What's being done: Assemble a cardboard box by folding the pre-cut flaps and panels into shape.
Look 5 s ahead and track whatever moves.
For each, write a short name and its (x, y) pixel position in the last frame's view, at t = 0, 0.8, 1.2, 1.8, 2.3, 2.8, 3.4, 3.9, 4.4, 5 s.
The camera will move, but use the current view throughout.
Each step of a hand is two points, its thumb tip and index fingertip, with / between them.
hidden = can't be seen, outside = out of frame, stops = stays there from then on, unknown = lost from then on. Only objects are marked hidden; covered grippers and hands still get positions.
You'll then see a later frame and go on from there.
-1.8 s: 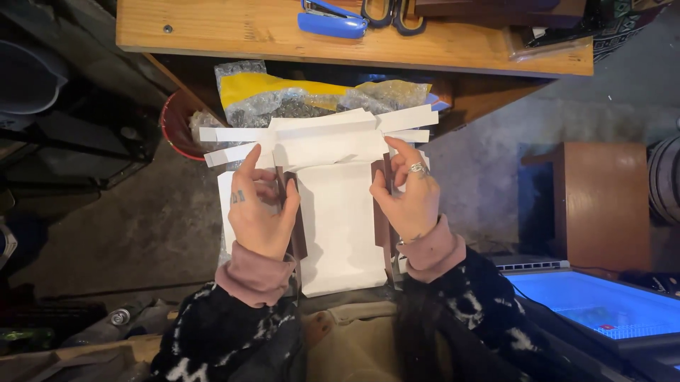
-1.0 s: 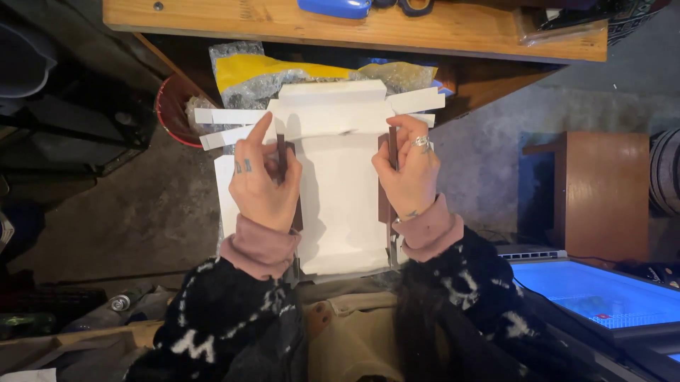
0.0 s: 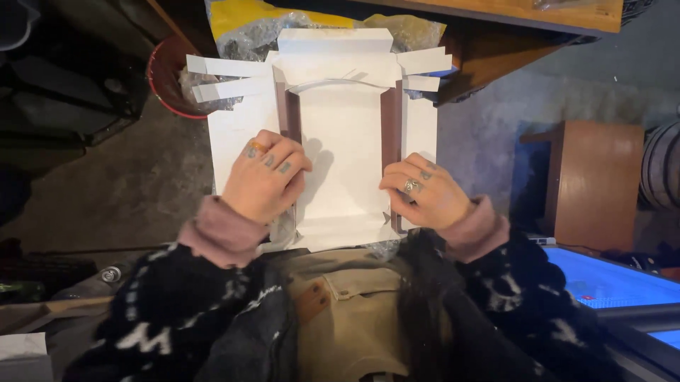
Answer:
brown and white cardboard box: (339, 146) (336, 143) (336, 144) (337, 149) (337, 139) (338, 143) (339, 152) (340, 155) (338, 161) (336, 168)
left hand: (299, 164)/(305, 168) (286, 204)/(285, 187) (298, 186)/(300, 169) (284, 105)/(267, 75) (286, 103)/(252, 73) (278, 99)/(270, 84) (291, 111)/(278, 89) (293, 115)/(282, 95) (284, 119)/(271, 105) (289, 122)/(269, 118)
right hand: (389, 187)/(379, 187) (399, 195)/(382, 199) (390, 184)/(374, 185) (388, 94)/(398, 75) (392, 97)/(418, 57) (388, 96)/(398, 83) (388, 106)/(402, 100) (392, 108)/(401, 109) (389, 113)/(406, 110) (382, 116)/(400, 117)

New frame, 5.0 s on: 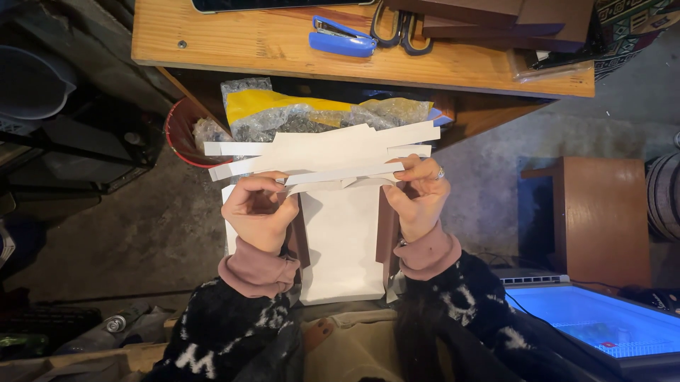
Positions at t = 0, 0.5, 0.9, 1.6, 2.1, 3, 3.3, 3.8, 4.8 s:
brown and white cardboard box: (342, 233) (343, 235) (343, 237) (341, 237) (341, 238) (343, 236) (344, 236) (352, 233) (324, 127)
left hand: (298, 192)/(281, 190) (300, 196)/(267, 184) (302, 190)/(283, 193) (297, 190)/(287, 182) (296, 191)/(292, 190) (306, 183)/(303, 175) (321, 177)/(318, 171) (320, 177)/(318, 173) (253, 185)/(208, 154)
right hand: (383, 184)/(400, 185) (385, 185)/(406, 189) (376, 185)/(400, 186) (374, 184)/(383, 172) (376, 178)/(377, 183) (368, 174)/(365, 168) (366, 172)/(364, 169) (389, 201)/(399, 187) (412, 210)/(427, 232)

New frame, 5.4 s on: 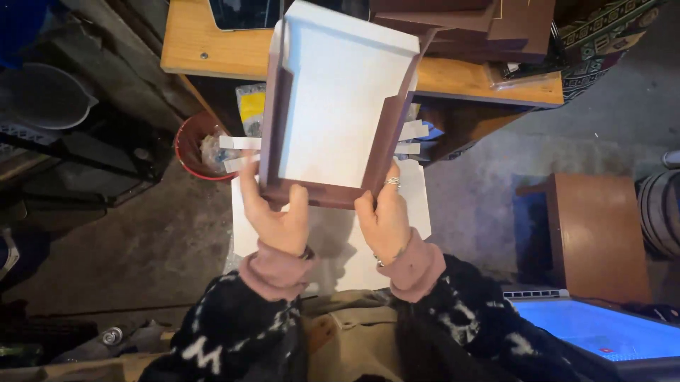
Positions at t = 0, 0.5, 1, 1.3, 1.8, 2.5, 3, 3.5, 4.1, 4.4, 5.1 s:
brown and white cardboard box: (338, 108) (336, 173) (342, 181) (347, 176) (352, 176) (358, 181) (351, 191) (356, 189) (356, 204) (336, 202) (339, 206)
left hand: (296, 186)/(256, 154) (292, 212)/(281, 189) (295, 211)/(290, 180) (292, 203)/(290, 175) (320, 217)/(310, 175) (297, 206)/(318, 174) (300, 210)/(299, 173) (297, 201)/(304, 166) (352, 177)/(334, 131) (290, 184)/(275, 164) (293, 173)/(283, 148)
right hand: (367, 193)/(392, 157) (380, 209)/(391, 220) (385, 216)/(398, 180) (383, 214)/(394, 175) (380, 218)/(393, 177) (380, 227)/(390, 185) (378, 217)/(381, 233) (371, 220)/(379, 241) (391, 167)/(390, 155) (378, 197)/(386, 181) (384, 176)/(394, 143)

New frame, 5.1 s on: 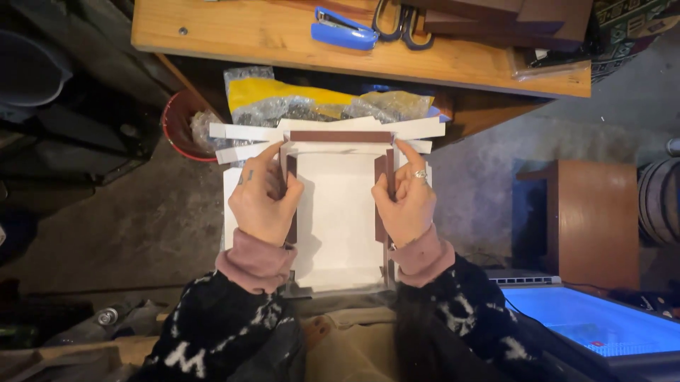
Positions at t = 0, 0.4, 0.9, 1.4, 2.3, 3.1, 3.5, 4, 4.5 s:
brown and white cardboard box: (339, 212) (340, 207) (338, 210) (338, 212) (359, 202) stops
left hand: (287, 175)/(276, 147) (294, 168)/(289, 150) (301, 166)/(276, 141) (319, 187)/(299, 164) (319, 169)/(298, 168) (328, 158)/(340, 149) (348, 156)/(338, 146) (340, 154)/(333, 152) (338, 154)/(340, 144)
right hand: (389, 179)/(402, 142) (390, 172)/(396, 153) (375, 172)/(403, 158) (388, 179)/(381, 162) (386, 161)/(370, 158) (367, 155)/(370, 152) (370, 152)/(366, 151) (363, 143)/(371, 147) (365, 146)/(371, 136)

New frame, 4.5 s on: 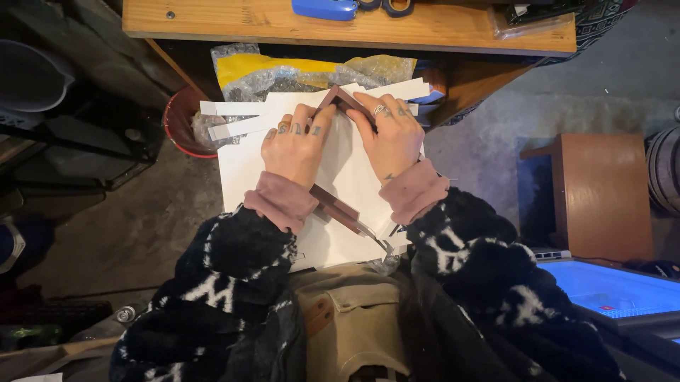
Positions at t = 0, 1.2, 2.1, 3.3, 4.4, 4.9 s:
brown and white cardboard box: (346, 168) (333, 180) (331, 178) (332, 178) (339, 192) (352, 96)
left hand: (326, 120)/(327, 111) (306, 143)/(312, 129) (340, 129)/(330, 129) (327, 119)/(335, 122) (341, 153)/(350, 138) (136, 309)/outside
right hand: (351, 108)/(355, 97) (368, 136)/(372, 123) (360, 125)/(355, 124) (357, 128)/(353, 121) (354, 150)/(361, 118) (422, 114)/(437, 107)

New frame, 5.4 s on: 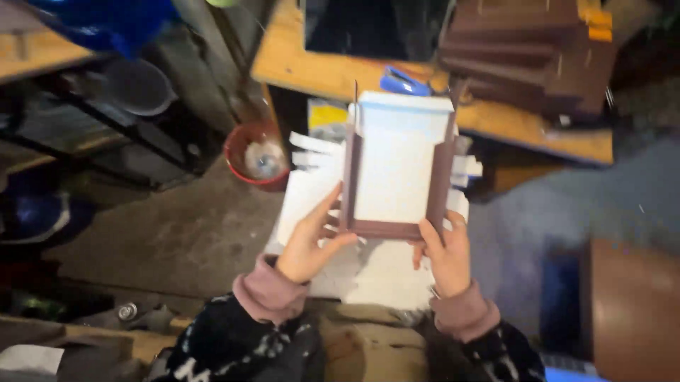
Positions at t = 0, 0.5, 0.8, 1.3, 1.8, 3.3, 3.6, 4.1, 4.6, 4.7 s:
brown and white cardboard box: (398, 168) (373, 184) (368, 215) (375, 211) (375, 202) (378, 189) stops
left hand: (355, 238)/(336, 185) (315, 210)/(317, 190) (328, 211)/(320, 197) (333, 197)/(336, 165) (333, 173)/(333, 169) (351, 160)/(363, 155) (353, 160)/(367, 157) (368, 170)/(375, 172) (371, 173)/(374, 178) (372, 173)/(374, 178)
right hand: (427, 222)/(436, 212) (419, 232)/(410, 219) (406, 227)/(425, 210) (423, 198)/(429, 176) (425, 179)/(425, 166) (412, 173)/(439, 152) (415, 173)/(418, 156) (402, 172)/(396, 163) (398, 174)/(380, 171) (398, 176)/(382, 172)

